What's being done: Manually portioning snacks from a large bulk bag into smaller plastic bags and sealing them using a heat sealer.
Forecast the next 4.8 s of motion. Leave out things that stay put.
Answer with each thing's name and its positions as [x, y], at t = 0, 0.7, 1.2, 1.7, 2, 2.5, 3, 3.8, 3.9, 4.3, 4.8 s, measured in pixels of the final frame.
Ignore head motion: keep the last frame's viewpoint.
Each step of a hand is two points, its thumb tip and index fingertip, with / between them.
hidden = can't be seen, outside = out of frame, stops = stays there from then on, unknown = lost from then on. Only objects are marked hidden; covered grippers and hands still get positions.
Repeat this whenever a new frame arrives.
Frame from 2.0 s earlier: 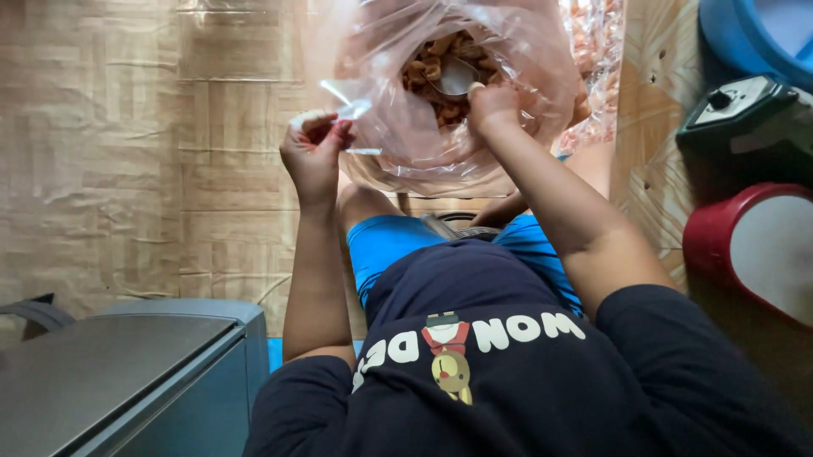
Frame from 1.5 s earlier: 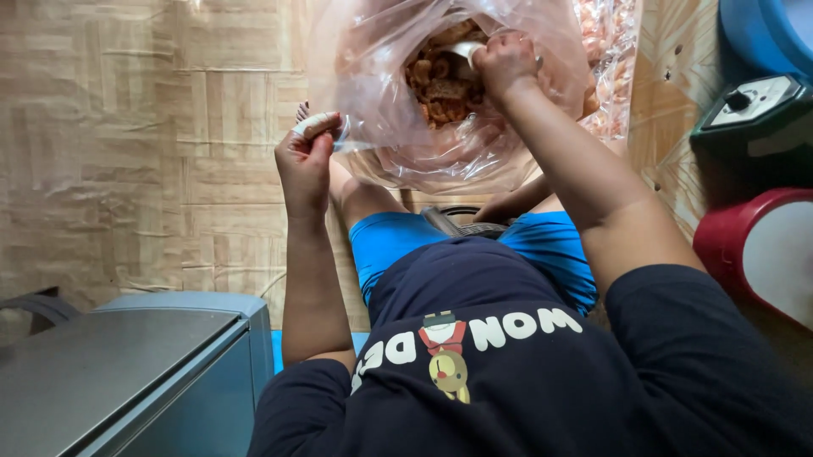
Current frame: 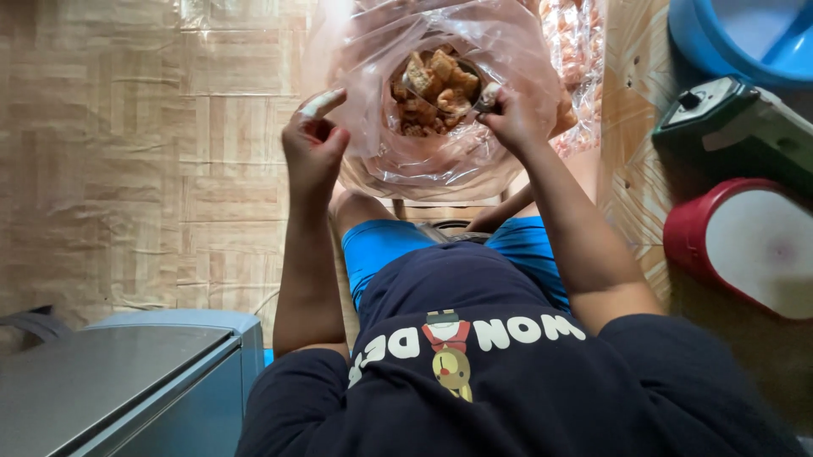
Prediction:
metal scoop: [451, 86] [523, 84] [504, 103] [497, 104] [524, 92] [524, 105] [501, 92] [504, 69] [504, 80] [499, 79] [509, 95]
small clear plastic bag: [361, 117] [445, 95] [439, 108] [425, 69] [443, 88] [457, 92] [453, 97] [463, 81] [464, 79] [460, 86] [433, 68]
left hand: [345, 136]/[348, 92] [436, 91]/[438, 85] [421, 100]/[426, 83] [409, 82]/[403, 78] [432, 91]/[430, 79] [449, 85]/[448, 81] [444, 86]/[447, 78] [452, 82]/[458, 33] [449, 83]/[456, 41] [435, 82]/[441, 50] [402, 74]/[408, 38]
right hand: [480, 126]/[482, 109] [543, 129]/[546, 105] [524, 148]/[527, 129] [520, 147]/[522, 128] [555, 138]/[554, 119] [560, 141]/[567, 122] [539, 112]/[537, 97] [542, 87]/[539, 79] [541, 95]/[535, 85] [537, 79]/[537, 76] [537, 132]/[541, 113]

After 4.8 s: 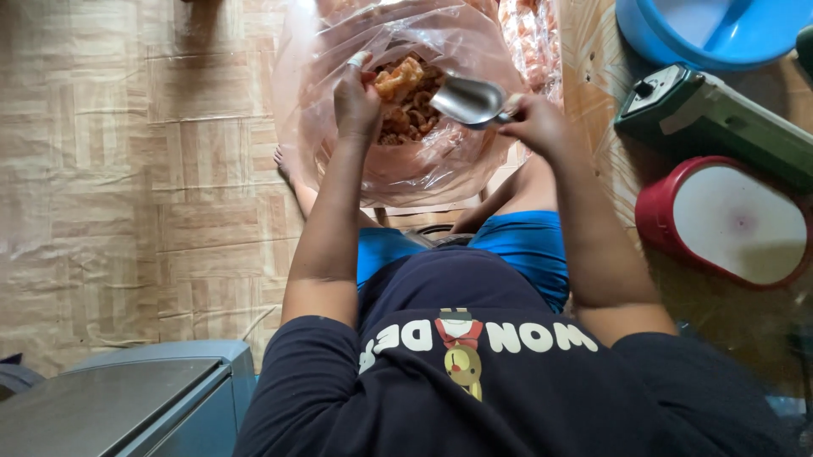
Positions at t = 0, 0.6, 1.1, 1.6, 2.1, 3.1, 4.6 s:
metal scoop: [470, 102] [423, 122] stops
small clear plastic bag: [396, 81] [385, 94] [385, 105] [385, 109] [381, 101] [413, 106] outside
left hand: [366, 90]/[369, 55] [359, 104]/[360, 67] [361, 103]/[359, 67] [358, 106]/[358, 70] [359, 107]/[355, 68] [391, 86]/[390, 36] [774, 232]/outside
right hand: [500, 134]/[502, 117] [402, 92]/[406, 84] [398, 120]/[403, 98] [414, 121]/[408, 101] [408, 120]/[410, 100] [439, 120]/[447, 115] [812, 237]/outside

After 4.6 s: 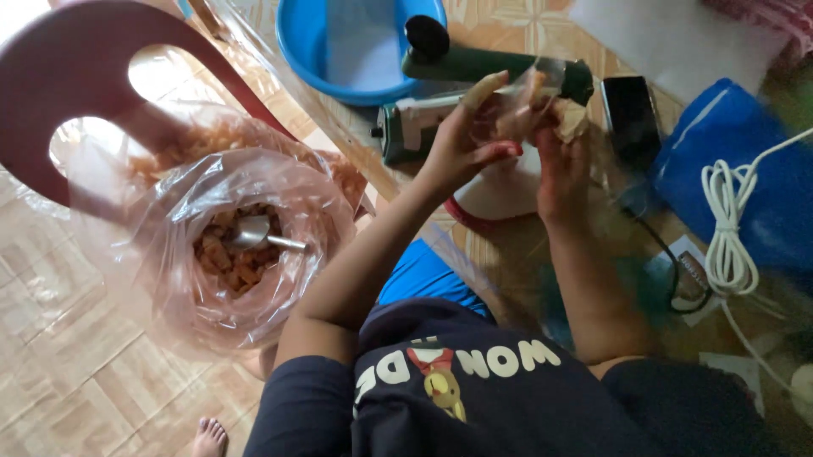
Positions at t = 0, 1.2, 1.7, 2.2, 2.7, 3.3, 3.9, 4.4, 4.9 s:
small clear plastic bag: [518, 108] [515, 122] [517, 124] [513, 140] [509, 140] [512, 140] [517, 132] [514, 130] [495, 141]
left hand: [518, 149]/[501, 72] [495, 138]/[489, 92] [500, 154]/[482, 94] [487, 173]/[491, 96] [486, 179]/[495, 103] [487, 177]/[497, 118] [491, 181]/[505, 126] [502, 170]/[514, 113] [492, 138]/[489, 96]
right hand: [547, 133]/[552, 110] [542, 124]/[575, 83] [539, 125]/[568, 82] [565, 131]/[597, 85] [531, 153]/[534, 98] [529, 155]/[522, 112] [532, 131]/[537, 116] [536, 126]/[535, 110] [556, 110]/[556, 75]

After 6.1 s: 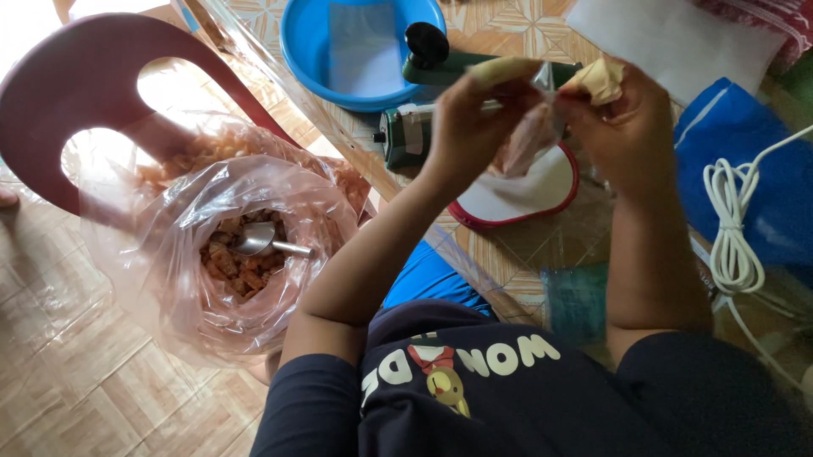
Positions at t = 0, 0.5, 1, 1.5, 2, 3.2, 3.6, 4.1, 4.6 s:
small clear plastic bag: [527, 131] [433, 135] [446, 132] [504, 144] [497, 139] [513, 138] [510, 133] [503, 132] [491, 120]
green lever heat sealer: [470, 94] [470, 94] [470, 94] [493, 100] [486, 107] [521, 121] [503, 116] [509, 92] [509, 92]
left hand: [528, 104]/[523, 64] [365, 134]/[350, 110] [389, 106]/[387, 85] [441, 76]/[464, 69] [461, 48]/[460, 32] [489, 1]/[463, 13] outside [472, 141]/[459, 119] [489, 142]/[460, 114]
right hand: [561, 100]/[573, 82] [408, 85]/[408, 82] unknown

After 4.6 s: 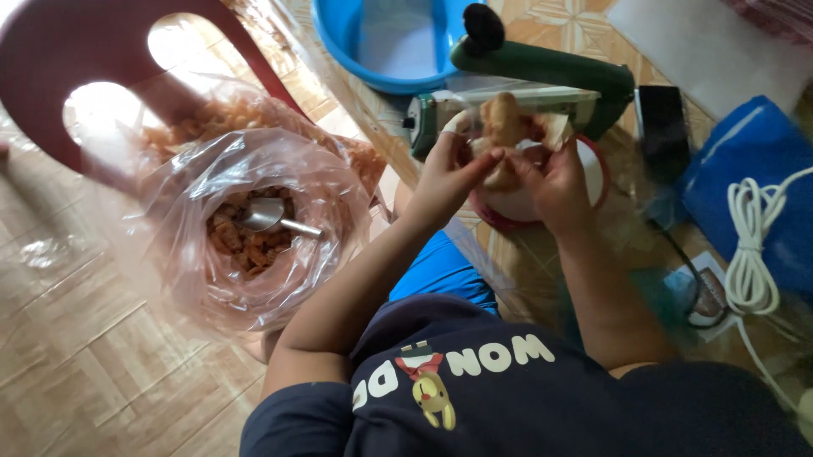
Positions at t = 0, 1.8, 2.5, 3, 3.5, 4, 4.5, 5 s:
metal scoop: [268, 216] hidden hidden hidden [262, 233] [253, 220] [250, 220] [239, 237]
small clear plastic bag: hidden hidden [410, 22] [289, 45] [179, 324] [197, 358] [192, 355] [178, 352]
left hand: [497, 156]/[470, 121] outside [412, 73]/[436, 71] [236, 54]/[221, 31] [167, 332]/[153, 333] [179, 371]/[176, 365] [154, 384]/[153, 364] [171, 367]/[153, 358]
right hand: [507, 155]/[531, 120] [569, 201]/[617, 159] [537, 229]/[550, 196] [406, 276]/[388, 255] [301, 244]/[300, 228] [275, 205]/[285, 198] [279, 197]/[277, 196] [256, 220]/[269, 214]

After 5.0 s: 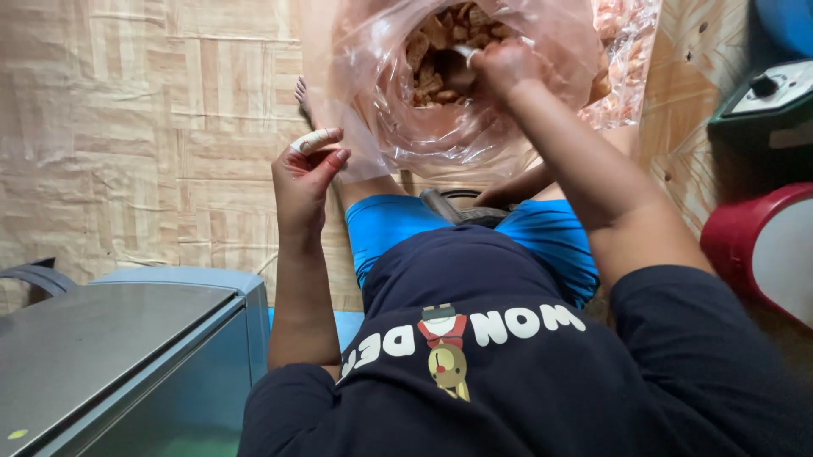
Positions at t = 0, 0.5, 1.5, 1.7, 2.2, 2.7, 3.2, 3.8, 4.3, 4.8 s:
metal scoop: [455, 67] [446, 90] [463, 59] [492, 46] [548, 45] [549, 35] [543, 53] [549, 34] [491, 64] hidden
small clear plastic bag: [360, 146] [361, 150] [393, 118] [436, 76] [484, 64] [489, 62] [504, 66] [485, 71] [445, 60] [530, 61]
left hand: [345, 154]/[336, 133] [344, 157]/[340, 130] [377, 128]/[385, 84] [416, 81]/[428, 42] [489, 58]/[495, 42] [480, 57]/[495, 15] [495, 59]/[498, 60] [493, 51]/[492, 45] [418, 45]/[436, 13] [549, 35]/outside
right hand: [477, 62]/[490, 66] [475, 75]/[477, 85] [482, 99]/[486, 78] [528, 99]/[532, 84] [601, 77]/[609, 63] [615, 45]/[612, 36] [572, 41]/[584, 37] [634, 23]/[617, 22] [532, 76]/[528, 83] [558, 46]/[557, 33]

